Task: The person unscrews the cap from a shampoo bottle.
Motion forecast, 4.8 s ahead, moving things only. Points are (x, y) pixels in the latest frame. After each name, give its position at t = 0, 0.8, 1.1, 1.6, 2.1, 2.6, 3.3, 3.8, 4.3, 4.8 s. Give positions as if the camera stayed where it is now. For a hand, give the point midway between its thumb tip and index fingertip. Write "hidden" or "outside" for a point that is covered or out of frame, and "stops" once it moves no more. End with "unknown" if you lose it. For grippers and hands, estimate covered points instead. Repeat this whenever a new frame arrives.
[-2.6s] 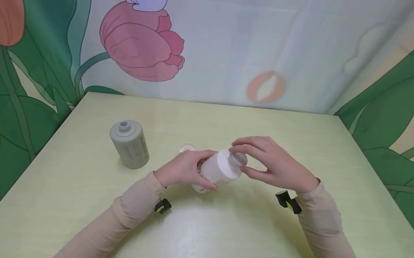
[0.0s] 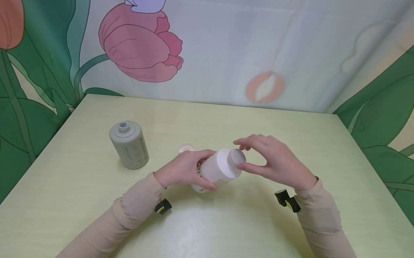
grey screw cap: (237, 158) (237, 158) (237, 158) (237, 158) (237, 158) (237, 158) (238, 159) (238, 158) (240, 160) (273, 144)
right hand: (229, 155) (230, 153) (229, 156) (230, 152) (229, 156) (231, 152) (231, 155) (226, 157) (231, 158) (262, 144)

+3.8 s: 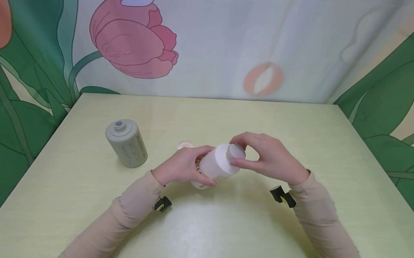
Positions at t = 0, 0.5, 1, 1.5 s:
white shampoo bottle: (214, 166) (214, 165) (218, 169) (263, 141)
grey screw cap: (236, 153) (239, 155) (271, 138) (309, 138)
left hand: (213, 165) (213, 165) (218, 167) (257, 141)
right hand: (224, 152) (230, 154) (260, 138) (291, 136)

